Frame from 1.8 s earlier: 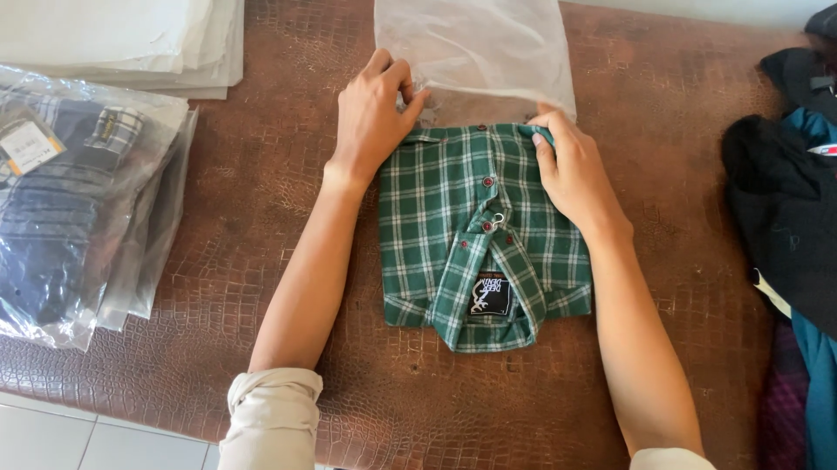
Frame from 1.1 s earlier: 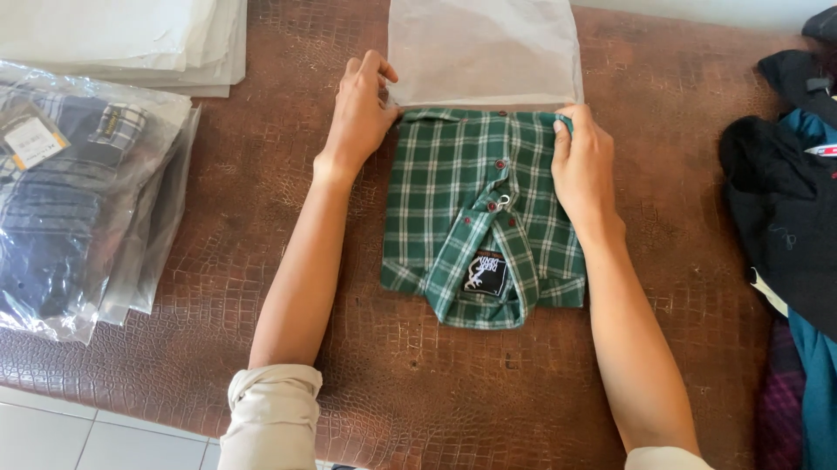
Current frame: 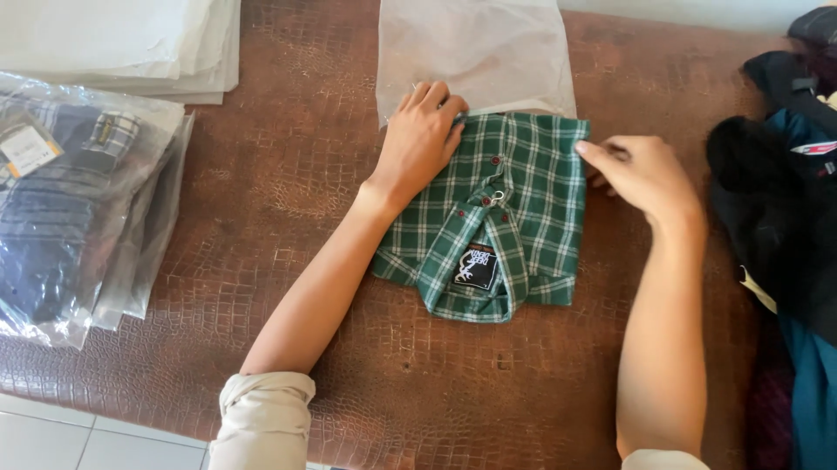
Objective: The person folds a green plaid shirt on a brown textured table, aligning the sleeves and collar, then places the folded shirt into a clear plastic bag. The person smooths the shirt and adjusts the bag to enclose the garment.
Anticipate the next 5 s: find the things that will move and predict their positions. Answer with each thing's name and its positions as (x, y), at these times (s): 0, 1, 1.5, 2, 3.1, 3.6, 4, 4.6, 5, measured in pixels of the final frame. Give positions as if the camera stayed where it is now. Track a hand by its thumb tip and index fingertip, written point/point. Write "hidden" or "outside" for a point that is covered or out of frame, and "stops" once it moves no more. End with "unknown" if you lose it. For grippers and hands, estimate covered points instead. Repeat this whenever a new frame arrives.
green plaid shirt: (487, 206) (471, 203) (466, 198) (463, 192) (483, 180) (488, 177) (483, 181) (477, 192) (474, 193)
clear plastic bag: (473, 55) (467, 50) (455, 46) (452, 48) (429, 42) (411, 49) (407, 57) (416, 60) (407, 58)
left hand: (461, 123)/(460, 113) (549, 81)/(542, 89) (559, 76)/(547, 81) (394, 120)/(369, 97) (388, 120)/(355, 96) (406, 136)/(381, 90) (474, 74)/(483, 66) (508, 57)/(494, 53) (504, 102)/(482, 87)
right hand: (579, 148)/(585, 163) (560, 144)/(551, 105) (544, 142)/(525, 102) (531, 136)/(529, 111) (553, 123)/(557, 108) (552, 126)/(550, 100) (554, 109)/(548, 114) (557, 138)/(553, 102) (539, 114)/(546, 102)

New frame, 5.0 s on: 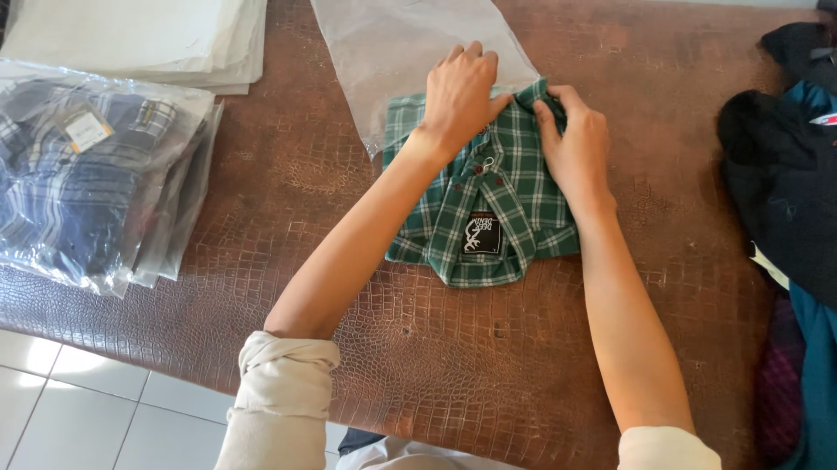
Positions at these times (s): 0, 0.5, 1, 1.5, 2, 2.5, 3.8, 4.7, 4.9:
green plaid shirt: (479, 180) (474, 182) (470, 182) (471, 185) (468, 178) (462, 161) (454, 125) (473, 129) (472, 127)
clear plastic bag: (416, 57) (418, 61) (413, 62) (417, 65) (449, 60) (474, 51) (453, 44) stops
left hand: (510, 94)/(487, 81) (512, 63)/(502, 67) (504, 97)/(500, 87) (499, 91)/(517, 74) (558, 198)/(547, 142) (556, 182)/(553, 140) (372, 132)/(377, 123) (402, 135)/(401, 107) (402, 135)/(403, 102)
right hand: (537, 102)/(546, 91) (536, 118)/(522, 89) (532, 100)/(534, 89) (540, 101)/(534, 102) (556, 114)/(557, 113) (566, 144)/(568, 142) (433, 141)/(430, 105) (536, 138)/(565, 137) (528, 122)/(540, 124)

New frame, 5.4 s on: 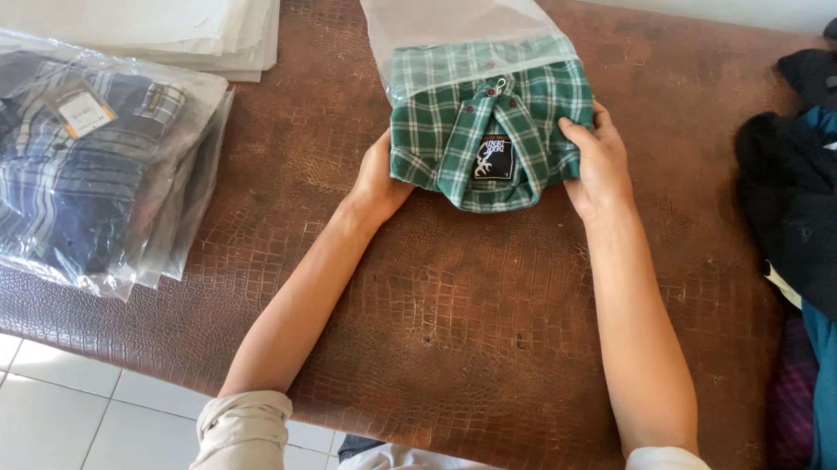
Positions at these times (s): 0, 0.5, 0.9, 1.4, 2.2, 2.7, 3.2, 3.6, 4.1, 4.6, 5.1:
green plaid shirt: (490, 117) (496, 125) (499, 132) (504, 129) (498, 121) (490, 122) (481, 109) (478, 92) (466, 61) (473, 39) (481, 62)
clear plastic bag: (471, 37) (473, 41) (487, 49) (487, 50) (480, 51) (473, 54) (463, 59) (462, 59) (462, 61) (481, 64) (482, 81)
left hand: (411, 122)/(421, 114) (414, 120)/(444, 126) (409, 132)/(399, 108) (429, 134)/(430, 111) (410, 125)/(450, 120) (454, 148)/(464, 139) (456, 148)/(458, 132) (450, 161)/(461, 135) (451, 148)/(469, 134) (455, 155)/(478, 134) (381, 165)/(377, 145)
right hand: (560, 120)/(574, 98) (574, 120)/(590, 78) (537, 157)/(545, 127) (476, 218)/(462, 131) (502, 164)/(499, 114) (487, 173)/(474, 127) (488, 151)/(455, 126) (491, 149)/(449, 91) (461, 114)/(427, 50) (487, 67)/(442, 6) (448, 158)/(470, 83)

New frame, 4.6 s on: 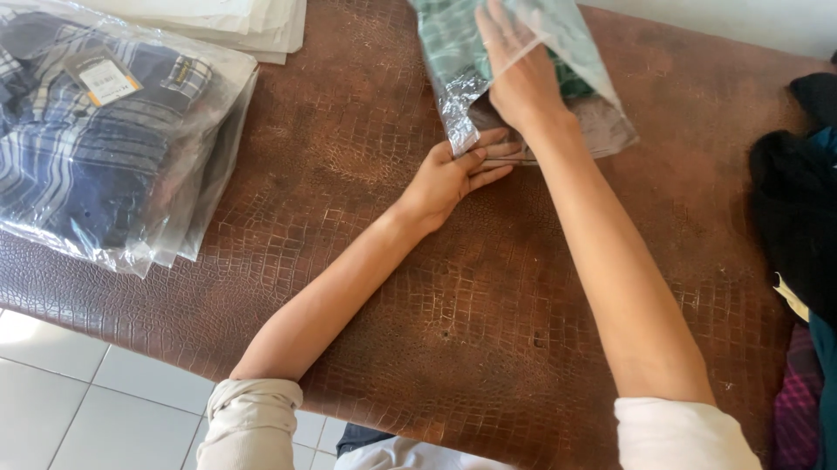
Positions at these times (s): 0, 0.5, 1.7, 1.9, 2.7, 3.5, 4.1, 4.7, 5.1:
green plaid shirt: (504, 39) (515, 61) (528, 72) (527, 72) (522, 94) (519, 96) (520, 94) (512, 89) (507, 61)
clear plastic bag: (517, 63) (516, 80) (527, 85) (525, 85) (525, 100) (524, 105) (523, 97) (512, 97) (504, 88)
left hand: (483, 151)/(506, 132) (415, 155)/(408, 135) (451, 113)/(430, 123) (450, 107)/(434, 121) (463, 88)/(431, 84) (467, 114)/(429, 84) (532, 250)/(518, 230) (499, 178)/(527, 183) (508, 196)/(535, 198)
right hand: (516, 67)/(478, 4) (476, 154)/(503, 81) (546, 77)/(594, 60) (526, 72)/(596, 38) (522, 129)/(551, 70) (533, 94)/(566, 56) (508, 184)/(506, 107) (509, 180)/(490, 107) (509, 145)/(484, 83)

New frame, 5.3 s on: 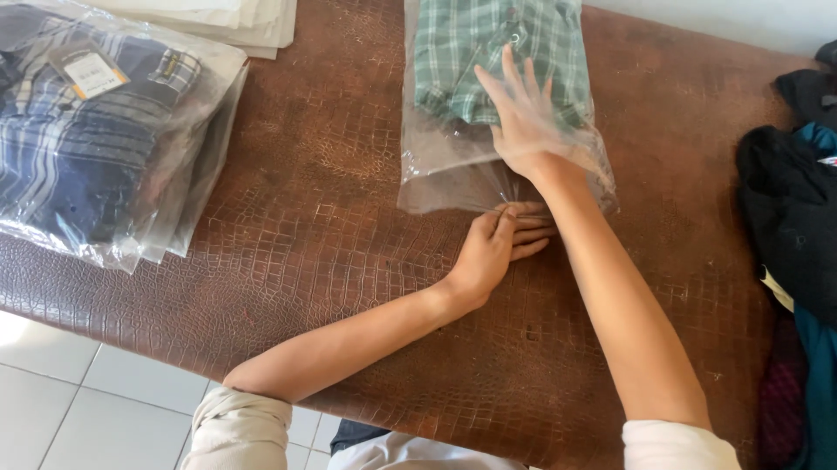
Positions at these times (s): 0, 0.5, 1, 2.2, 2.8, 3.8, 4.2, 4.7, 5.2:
green plaid shirt: (500, 47) (506, 76) (501, 73) (505, 128) (502, 135) (500, 143) (488, 146) (497, 140) (497, 138)
clear plastic bag: (501, 91) (509, 112) (503, 109) (504, 153) (497, 157) (495, 164) (486, 165) (493, 157) (494, 156)
left hand: (517, 209)/(544, 208) (588, 335)/(576, 362) (410, 41)/(403, 28) (409, 27)/(405, 44) (399, 28)/(400, 46) (518, 131)/(506, 69) (509, 141)/(497, 88) (474, 138)/(468, 88) (443, 126)/(452, 95)
right hand: (502, 127)/(476, 64) (508, 163)/(492, 95) (496, 161)/(485, 87) (544, 196)/(487, 159) (545, 223)/(481, 161) (553, 116)/(547, 80) (525, 128)/(534, 88) (537, 122)/(544, 83) (537, 121)/(543, 82)

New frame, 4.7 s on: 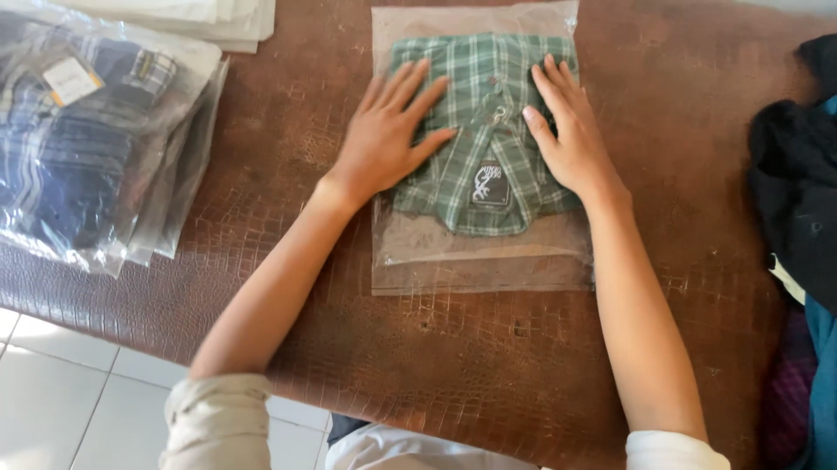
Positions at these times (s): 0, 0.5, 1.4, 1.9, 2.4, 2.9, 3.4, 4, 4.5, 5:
green plaid shirt: (484, 131) (484, 128) (478, 129) (472, 118) (480, 134) (488, 122) (486, 119) (491, 120) (480, 93) (473, 94)
clear plastic bag: (480, 149) (481, 148) (474, 150) (471, 142) (478, 156) (482, 145) (479, 142) (481, 138) (455, 98) (456, 97)
left hand: (456, 131)/(450, 74) (423, 119)/(429, 86) (461, 161)/(454, 152) (394, 102)/(357, 61) (400, 114)/(389, 89) (412, 114)/(408, 75) (501, 227)/(502, 144) (466, 217)/(488, 148) (360, 102)/(342, 75) (353, 80)/(344, 102)
right hand: (527, 110)/(535, 64) (527, 109)/(534, 64) (544, 109)/(567, 112) (542, 111)/(563, 64) (541, 126)/(572, 73) (557, 130)/(593, 109) (500, 142)/(492, 96) (500, 147)/(511, 106) (618, 88)/(637, 59) (613, 86)/(605, 114)

